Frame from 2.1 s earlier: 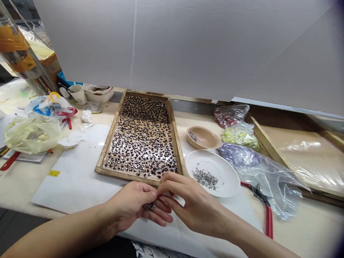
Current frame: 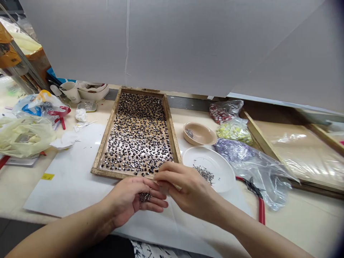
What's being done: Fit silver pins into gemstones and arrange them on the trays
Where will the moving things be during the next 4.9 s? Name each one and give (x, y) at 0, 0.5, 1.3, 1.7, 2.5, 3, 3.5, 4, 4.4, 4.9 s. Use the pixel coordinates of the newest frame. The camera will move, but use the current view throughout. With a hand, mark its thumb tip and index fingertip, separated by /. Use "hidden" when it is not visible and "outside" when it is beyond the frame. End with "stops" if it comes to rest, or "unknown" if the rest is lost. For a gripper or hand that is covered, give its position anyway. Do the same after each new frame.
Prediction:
left hand: (155, 190)/(159, 189) (150, 192)/(164, 189) (149, 194)/(166, 191) (149, 193)/(165, 191) (156, 197)/(159, 195) (156, 195)/(159, 194) (149, 181)/(159, 189) (149, 177)/(161, 184) stops
right hand: (160, 178)/(154, 183) (161, 192)/(155, 196) (160, 187)/(151, 188) (160, 189)/(154, 193) (155, 167)/(152, 172) (153, 167)/(151, 172) (161, 167)/(153, 170) (156, 185)/(147, 185) (160, 187)/(152, 190) (159, 185)/(151, 188)

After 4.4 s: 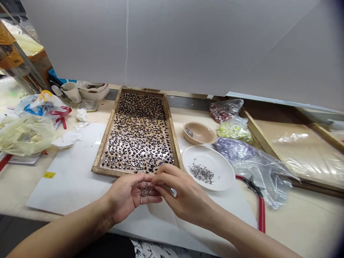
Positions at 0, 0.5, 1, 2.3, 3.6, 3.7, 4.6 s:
bunch of small silver pins: (146, 191) (144, 191) (145, 195) (142, 200) (142, 197) (143, 197) (146, 200)
left hand: (148, 174)/(161, 181) (148, 175)/(160, 181) (160, 183)/(157, 190) (156, 189)/(155, 194) (154, 175)/(160, 194) (154, 179)/(160, 193) (153, 193)/(158, 193)
right hand: (160, 184)/(152, 187) (158, 183)/(150, 186) (159, 182)/(152, 186) (156, 165)/(156, 169) (157, 185)/(154, 190) (161, 178)/(160, 182) (158, 162)/(153, 166)

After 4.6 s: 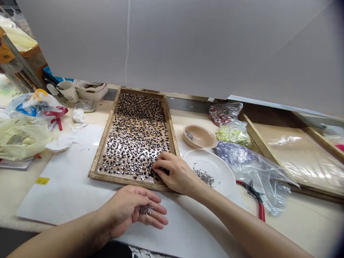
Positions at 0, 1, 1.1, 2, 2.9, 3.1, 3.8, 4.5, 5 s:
bunch of small silver pins: (146, 209) (147, 206) (147, 206) (156, 217) (153, 199) (154, 205) (153, 204) (152, 199) (154, 213)
left hand: (153, 202)/(159, 201) (142, 177)/(162, 192) (143, 177)/(162, 192) (182, 211)/(171, 214) (168, 184)/(168, 194) (164, 196)/(168, 197) (160, 202)/(167, 196) (155, 193)/(167, 192) (166, 218)/(171, 205)
right hand: (158, 167)/(153, 171) (157, 195)/(150, 199) (158, 196)/(147, 197) (174, 201)/(169, 206) (171, 174)/(170, 178) (165, 166)/(162, 169) (158, 164)/(158, 169) (161, 188)/(155, 190) (168, 174)/(165, 175)

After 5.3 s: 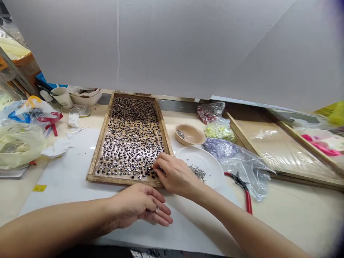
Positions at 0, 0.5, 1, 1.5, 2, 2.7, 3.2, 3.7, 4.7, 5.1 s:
bunch of small silver pins: (153, 211) (154, 212) (155, 204) (152, 195) (152, 196) (152, 196) (152, 196) (151, 199) (155, 211) (154, 215)
left hand: (158, 215)/(165, 202) (163, 211)/(165, 203) (161, 200)/(166, 194) (161, 190)/(166, 190) (161, 189)/(165, 190) (150, 172)/(163, 184) (157, 180)/(168, 189) (167, 187)/(161, 191) (171, 196)/(164, 204) (173, 202)/(165, 213)
right hand: (157, 168)/(154, 170) (154, 166)/(153, 170) (155, 166)/(151, 168) (163, 191)/(158, 194) (164, 193)/(159, 197) (158, 187)/(151, 190) (163, 187)/(161, 192) (163, 183)/(161, 189) (168, 178)/(167, 183) (153, 171)/(150, 176)

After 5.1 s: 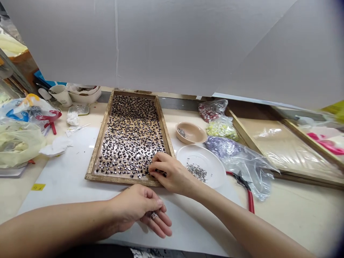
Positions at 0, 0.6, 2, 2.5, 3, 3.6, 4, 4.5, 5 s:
bunch of small silver pins: (153, 215) (153, 216) (154, 210) (156, 213) hidden hidden hidden (158, 208) hidden
left hand: (172, 202)/(164, 213) (173, 206)/(165, 215) (172, 195)/(167, 210) (164, 212)/(166, 207) (163, 211)/(165, 207) (165, 214)/(166, 205) (170, 208)/(169, 199) (174, 213)/(174, 203) (173, 205)/(168, 203)
right hand: (153, 170)/(150, 175) (155, 169)/(151, 174) (169, 197)/(166, 202) (160, 173)/(158, 178) (158, 172)/(156, 178) (159, 171)/(154, 176) (171, 192)/(165, 199) (167, 194)/(157, 196) (166, 197)/(162, 204)

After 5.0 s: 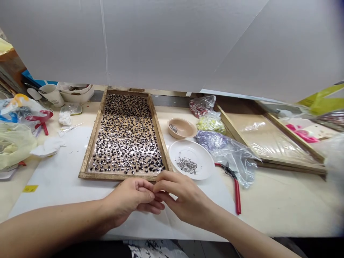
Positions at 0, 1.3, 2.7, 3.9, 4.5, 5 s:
bunch of small silver pins: hidden (147, 202) (146, 194) (146, 204) (146, 203) (147, 206)
left hand: (163, 196)/(160, 195) (155, 189)/(157, 193) (155, 179)/(163, 185) (156, 203)/(161, 198) (154, 202)/(161, 198) (157, 204)/(167, 204)
right hand: (158, 190)/(155, 197) (153, 160)/(152, 163) (157, 185)/(150, 186) (151, 163)/(150, 169) (150, 163)/(149, 169) (156, 189)/(149, 195)

